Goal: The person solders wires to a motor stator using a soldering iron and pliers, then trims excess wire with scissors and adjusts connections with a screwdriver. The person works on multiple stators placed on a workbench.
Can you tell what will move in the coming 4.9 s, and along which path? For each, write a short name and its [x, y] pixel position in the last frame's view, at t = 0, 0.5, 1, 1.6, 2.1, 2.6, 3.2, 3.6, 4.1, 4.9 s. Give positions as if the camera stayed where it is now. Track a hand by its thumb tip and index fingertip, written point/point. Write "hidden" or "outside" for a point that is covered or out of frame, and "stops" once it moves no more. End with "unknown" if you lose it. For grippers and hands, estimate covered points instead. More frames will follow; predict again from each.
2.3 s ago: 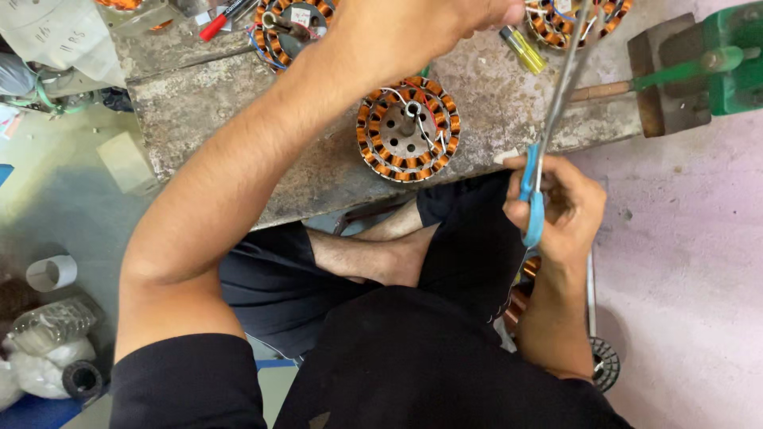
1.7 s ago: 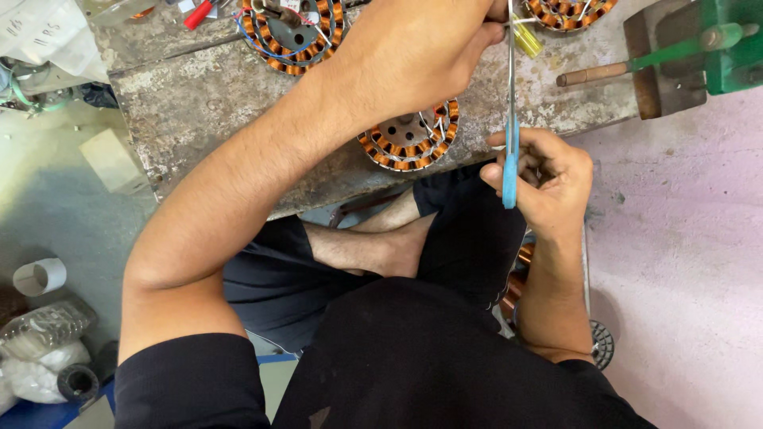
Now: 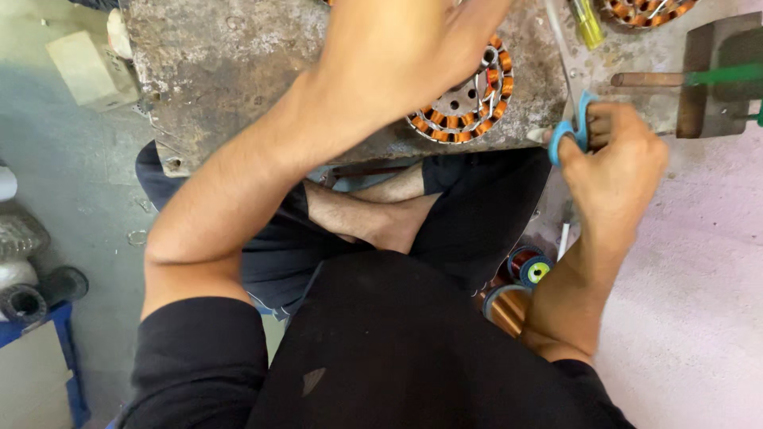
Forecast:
blue-handled scissors: [571, 98] [529, 151] [529, 151] [529, 151] [529, 151] [529, 151] [529, 151] [529, 151] [529, 151] hidden
copper-wound motor stator with red and white leads: [467, 98] [467, 98] [467, 98] [484, 149] [488, 149] [487, 149] [484, 147] stops
short white sleeve piece: hidden [432, 215] [435, 221] [502, 153] [500, 140] hidden hidden hidden hidden hidden
right hand: [561, 131]/[586, 121] [440, 221]/[449, 209] [433, 214]/[443, 212] [505, 175]/[515, 174] [506, 165]/[511, 157] unknown

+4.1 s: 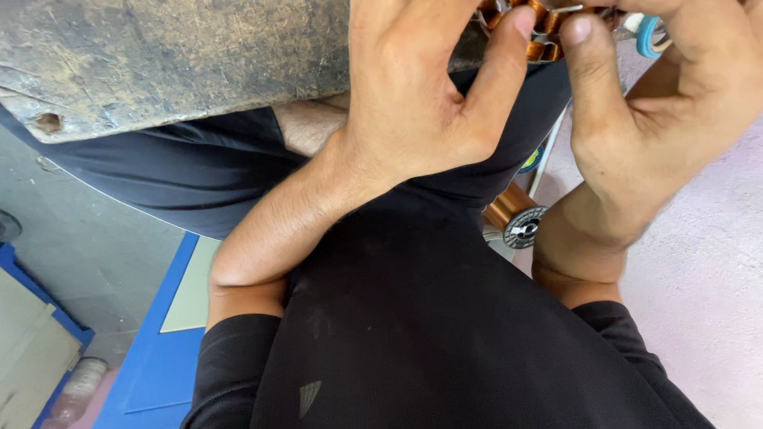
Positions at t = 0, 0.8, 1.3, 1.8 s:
copper-wound motor stator with red and white leads: [544, 24] [543, 21] outside outside
left hand: [516, 17]/outside [545, 14]/[535, 1] [558, 16]/outside [517, 27]/outside

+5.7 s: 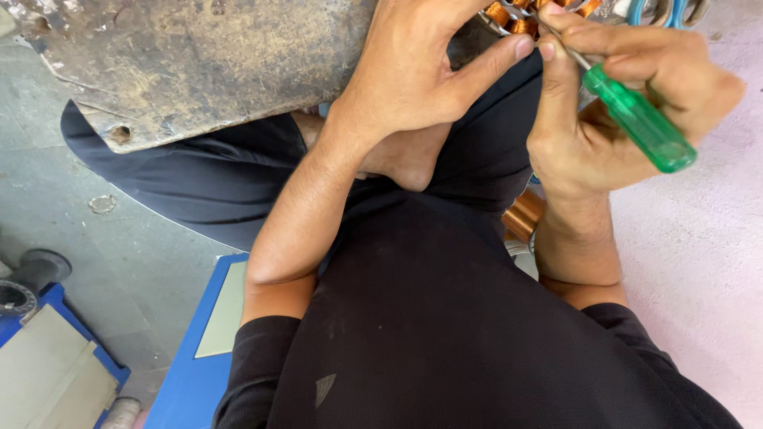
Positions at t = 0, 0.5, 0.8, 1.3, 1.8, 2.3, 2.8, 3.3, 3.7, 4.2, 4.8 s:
copper-wound motor stator with red and white leads: hidden [536, 11] outside outside outside outside outside [368, 24] outside outside outside
green-handled screwdriver: [614, 98] [602, 106] [600, 114] outside outside outside stops
right hand: [550, 32]/[628, 54] [549, 38]/[619, 67] [554, 45]/[611, 82] [691, 18]/outside outside outside [468, 44]/outside [464, 50]/outside outside unknown

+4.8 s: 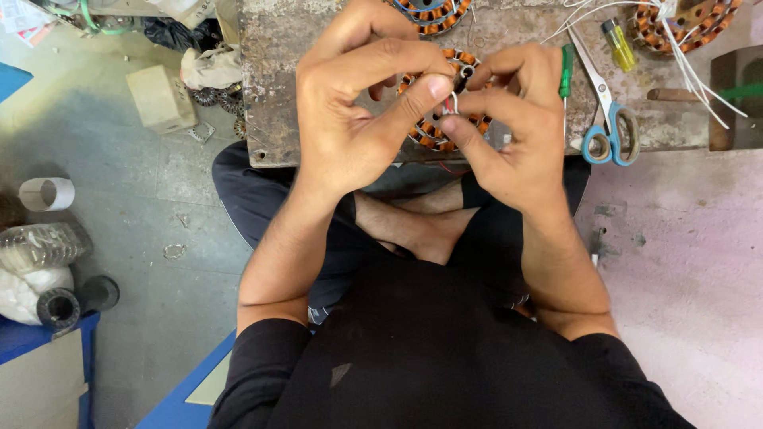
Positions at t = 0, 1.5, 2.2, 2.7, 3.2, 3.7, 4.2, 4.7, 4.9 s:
left hand: [446, 82]/[441, 71] [443, 122]/[449, 113] [455, 126]/[465, 117] [459, 129]/[468, 117] [465, 131]/[473, 123] [452, 124]/[468, 114] [451, 146]/[444, 129] [432, 130]/[441, 116] [435, 133]/[441, 126]
right hand: [439, 119]/[449, 101] [468, 132]/[480, 128] [464, 134]/[478, 132] [468, 132]/[479, 133] [472, 136]/[484, 126] [475, 136]/[487, 129] [462, 140]/[471, 134] stops

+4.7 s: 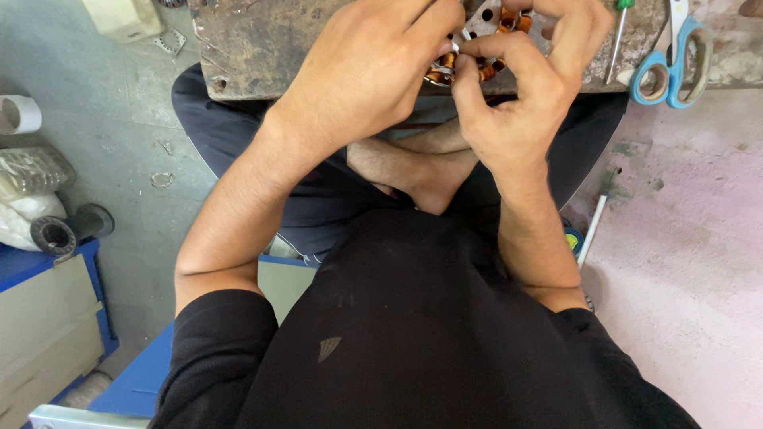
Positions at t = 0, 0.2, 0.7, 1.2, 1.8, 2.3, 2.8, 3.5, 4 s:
left hand: [428, 49]/[443, 28] [433, 54]/[442, 43] [440, 59]/[456, 54] [409, 60]/[418, 46] [395, 60]/[412, 44] [421, 62]/[431, 53] [422, 70]/[440, 62] [440, 75]/[451, 66] [432, 66]/[462, 50]
right hand: [460, 64]/[477, 57] [466, 59]/[480, 54] [478, 67]/[491, 48] [455, 91]/[469, 79] [452, 82]/[469, 79] [451, 79]/[468, 75] [451, 82]/[468, 74] [452, 80]/[469, 75] [476, 81]/[498, 69]

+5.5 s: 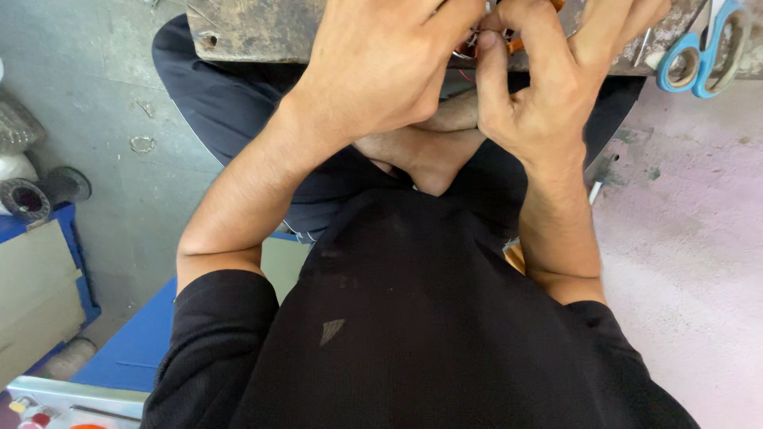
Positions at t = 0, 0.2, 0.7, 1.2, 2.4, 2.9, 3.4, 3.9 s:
left hand: [458, 39]/[465, 18] [459, 47]/[465, 23] [454, 41]/[457, 21] [456, 40]/[467, 19] [446, 13]/[453, 9] [461, 23]/[473, 15] [466, 39]/[480, 28] [469, 42]/[476, 33]
right hand: [496, 50]/[501, 29] [503, 51]/[505, 33] [473, 48]/[500, 42] [478, 42]/[497, 38] [476, 50]/[496, 46] stops

